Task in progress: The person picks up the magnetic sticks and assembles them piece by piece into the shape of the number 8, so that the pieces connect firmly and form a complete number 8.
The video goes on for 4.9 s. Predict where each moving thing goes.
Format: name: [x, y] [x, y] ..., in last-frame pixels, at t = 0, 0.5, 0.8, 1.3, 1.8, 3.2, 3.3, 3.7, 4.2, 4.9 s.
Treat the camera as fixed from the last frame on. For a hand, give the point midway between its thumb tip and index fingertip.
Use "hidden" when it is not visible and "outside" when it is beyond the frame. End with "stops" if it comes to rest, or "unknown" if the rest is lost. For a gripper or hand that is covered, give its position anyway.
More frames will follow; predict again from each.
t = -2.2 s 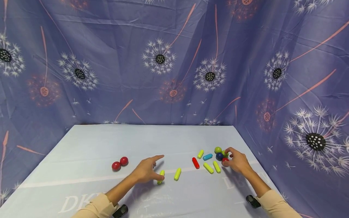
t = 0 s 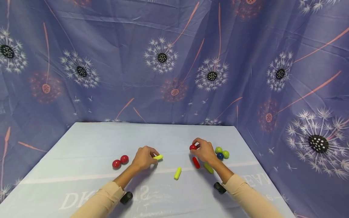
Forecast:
red magnetic ball: [193, 148] [179, 151] [175, 152] [170, 156] stops
red magnetic ball: [124, 159] [124, 159] [124, 159] [124, 159] [124, 159] [124, 159] [124, 159] [125, 159] [131, 155] [145, 156]
left hand: [157, 161] [159, 159] [160, 158] [161, 159] [161, 160] [127, 159] [126, 160] [125, 161] [132, 157] [146, 159]
right hand: [192, 149] [177, 152] [173, 154] [169, 157] stops

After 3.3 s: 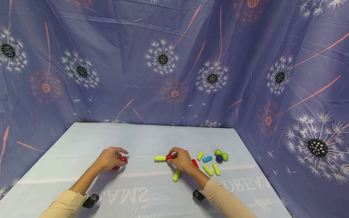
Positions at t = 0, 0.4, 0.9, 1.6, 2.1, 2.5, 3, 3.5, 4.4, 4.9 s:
red magnetic ball: [123, 160] [124, 160] [131, 156] [144, 158] [149, 159] stops
left hand: [125, 161] [125, 162] [132, 159] [145, 160] [151, 162] [152, 162] [151, 161] stops
right hand: [167, 160] [168, 160] [168, 160] [168, 160] [168, 160] [168, 160] [168, 160] [168, 160] [175, 164] [176, 176]

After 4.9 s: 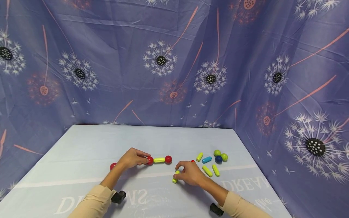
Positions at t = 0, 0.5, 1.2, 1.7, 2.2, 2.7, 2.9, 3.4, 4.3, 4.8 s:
yellow-green magnetic stick: [176, 177] [176, 177] [172, 177] [169, 177] [160, 172] [154, 167] [154, 167] [153, 168] [150, 169] [149, 170]
right hand: [175, 177] [174, 178] [170, 178] [168, 179] [159, 173] [154, 169] [153, 168] [152, 171] [149, 172] [151, 166]

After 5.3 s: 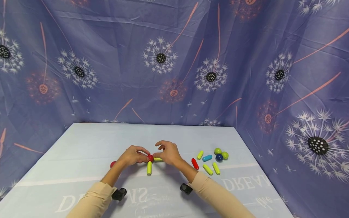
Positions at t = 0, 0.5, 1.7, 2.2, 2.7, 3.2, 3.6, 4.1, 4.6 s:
red magnetic ball: [113, 165] [113, 165] [113, 165] [113, 165] [115, 165] [125, 167] [138, 169] [146, 176] [149, 178]
left hand: [149, 158] [149, 159] [125, 156] [114, 164] [113, 166] [123, 168] [137, 171] [145, 178] [148, 179]
right hand: [153, 152] [151, 158] stops

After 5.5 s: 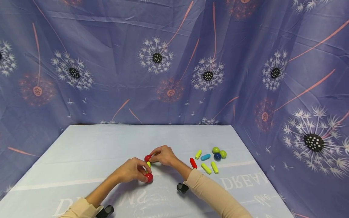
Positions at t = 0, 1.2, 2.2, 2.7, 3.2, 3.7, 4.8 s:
right hand: [149, 160] [157, 153] [185, 156] [191, 161] [192, 164] [193, 165] [187, 163]

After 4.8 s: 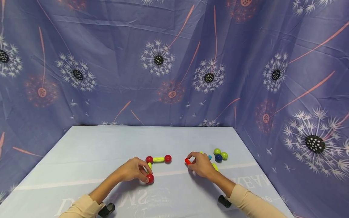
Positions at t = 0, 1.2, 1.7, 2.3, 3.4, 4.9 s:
red magnetic stick: [188, 162] [172, 169] [165, 175] [161, 178] stops
right hand: [188, 164] [172, 172] [165, 178] [161, 181] [159, 182] [161, 178]

